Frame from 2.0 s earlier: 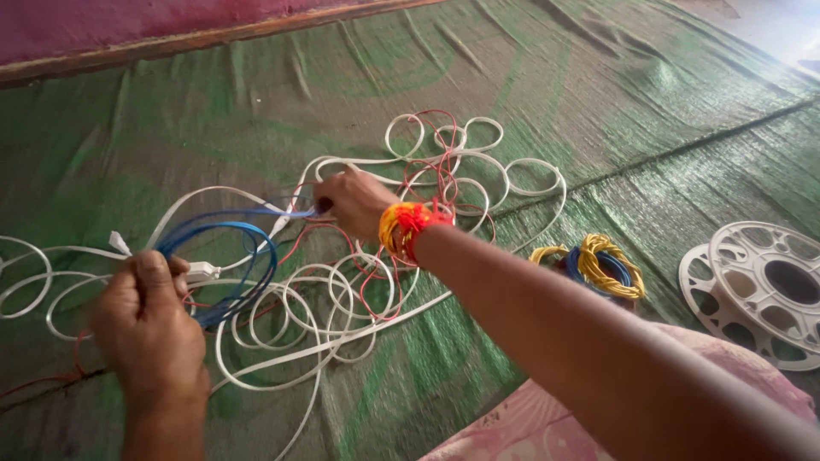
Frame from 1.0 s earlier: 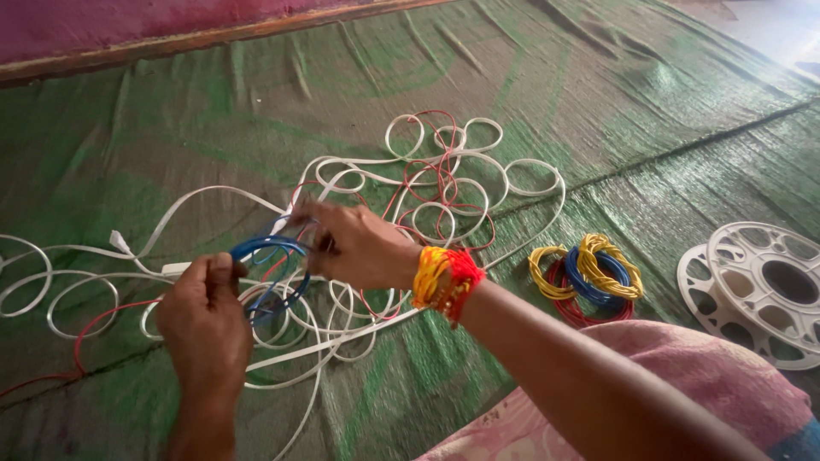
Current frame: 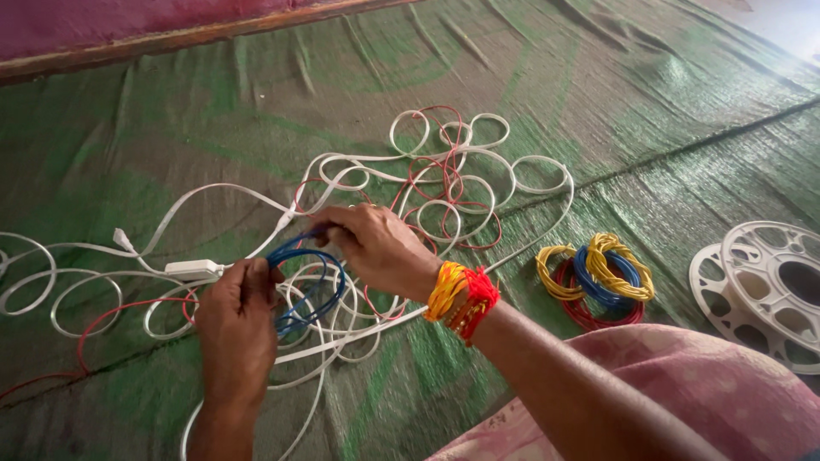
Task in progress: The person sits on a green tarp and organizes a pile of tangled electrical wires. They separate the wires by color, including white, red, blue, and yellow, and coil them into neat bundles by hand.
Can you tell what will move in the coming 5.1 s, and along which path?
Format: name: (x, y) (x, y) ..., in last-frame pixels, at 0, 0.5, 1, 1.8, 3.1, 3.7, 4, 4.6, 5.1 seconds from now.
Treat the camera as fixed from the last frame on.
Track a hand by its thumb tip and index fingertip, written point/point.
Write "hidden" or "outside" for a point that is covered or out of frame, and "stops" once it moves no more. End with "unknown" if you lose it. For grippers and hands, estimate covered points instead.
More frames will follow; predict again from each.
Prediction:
blue wire coil: (302, 287) (311, 285) (310, 282) (305, 287) (319, 288) (318, 289) (307, 294) (305, 291) (320, 287)
left hand: (263, 258)/(278, 281) (271, 259)/(286, 281) (266, 259)/(289, 279) (255, 261)/(279, 272) (289, 265)/(301, 276) (290, 272)/(290, 276) (270, 261)/(272, 280) (251, 259)/(274, 280) (269, 268)/(294, 280)
right hand: (329, 236)/(310, 224) (323, 233)/(327, 230) (326, 234)/(327, 232) (314, 246)/(299, 241) (327, 267)/(314, 259) (314, 278)/(303, 261) (315, 270)/(308, 259) (315, 250)/(310, 253) (321, 247)/(313, 239)

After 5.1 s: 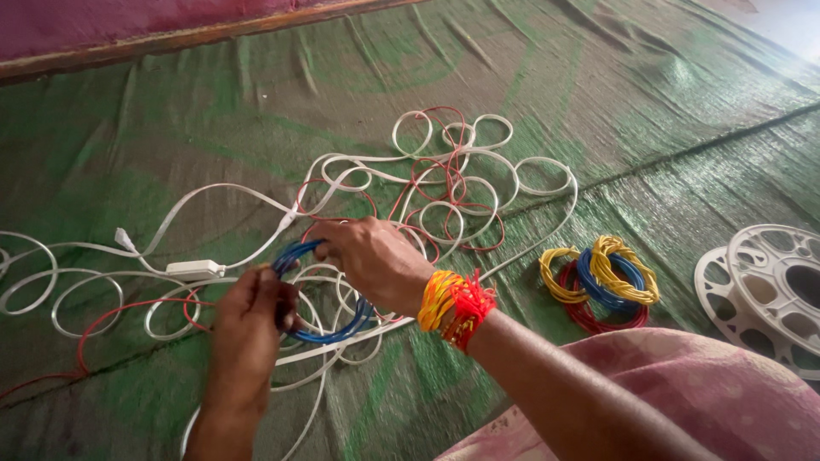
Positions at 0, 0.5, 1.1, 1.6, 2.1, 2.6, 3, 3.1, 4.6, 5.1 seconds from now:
blue wire coil: (320, 291) (328, 301) (308, 301) (301, 297) (302, 296) (305, 296) stops
left hand: (268, 271)/(293, 283) (293, 272)/(301, 286) (272, 266)/(277, 283) (258, 262)/(271, 283) (245, 265)/(265, 282) (244, 271)/(269, 283) (245, 273)/(271, 285) (249, 272)/(276, 284) (278, 265)/(280, 295) (258, 266)/(279, 290)
right hand: (321, 251)/(313, 242) (333, 277)/(316, 269) (309, 278)/(319, 269) (317, 258)/(316, 256) (313, 259)/(314, 266) (311, 258)/(316, 265) (312, 255)/(305, 255) (316, 250)/(309, 251) (311, 270)/(319, 262) (308, 271)/(309, 253)

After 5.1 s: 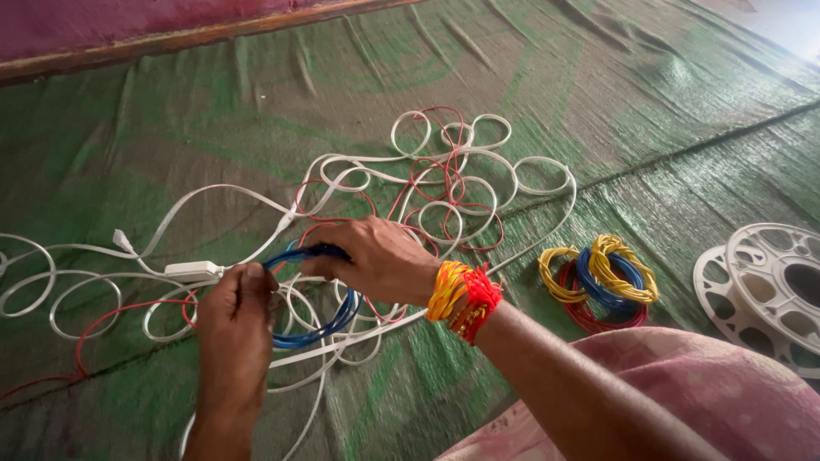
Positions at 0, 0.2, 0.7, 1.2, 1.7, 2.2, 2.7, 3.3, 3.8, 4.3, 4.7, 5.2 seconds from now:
blue wire coil: (309, 295) (309, 294) (315, 289) (331, 296) (335, 314) (327, 311) (313, 301) (304, 294) (305, 292) (321, 291) (332, 304) (332, 317)
left hand: (257, 265)/(278, 289) (255, 266)/(278, 287) (255, 269)/(281, 287) (280, 274)/(304, 270) (317, 283)/(315, 270) (302, 284)/(308, 284) (284, 268)/(283, 283) (254, 264)/(275, 281) (248, 271)/(274, 283) (262, 280)/(291, 283) (294, 270)/(299, 268) (299, 278)/(302, 278)
right hand: (308, 269)/(308, 252) (313, 271)/(309, 245) (320, 253)/(312, 239) (332, 259)/(329, 253) (325, 279)/(319, 259) (328, 285)/(319, 267) (321, 280)/(327, 266) (316, 270)/(319, 253) (316, 257)/(317, 248) (327, 258)/(318, 240) (329, 270)/(320, 262) (320, 285)/(316, 274)

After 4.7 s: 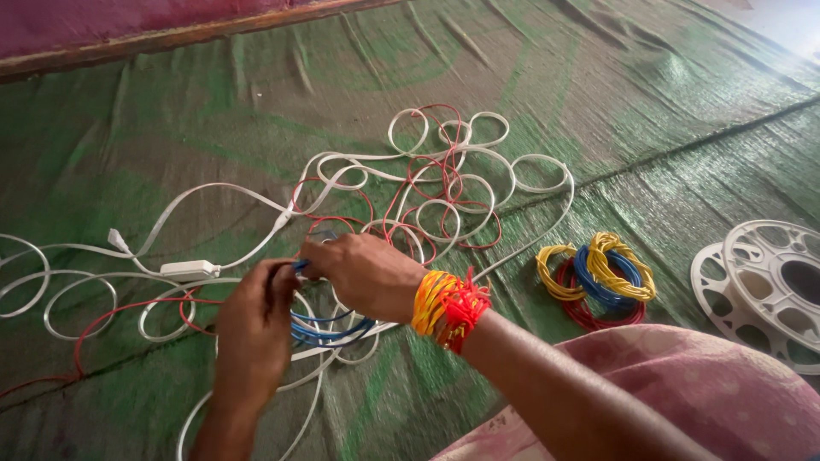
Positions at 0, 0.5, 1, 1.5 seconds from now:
blue wire coil: (328, 305) (329, 318) (312, 304) (298, 292)
left hand: (289, 271)/(295, 269) (295, 278)/(298, 279) (274, 276)/(275, 283) (244, 263)/(263, 286)
right hand: (325, 270)/(316, 262) (316, 286)/(312, 275) (323, 281)/(327, 272) (312, 261)/(319, 252)

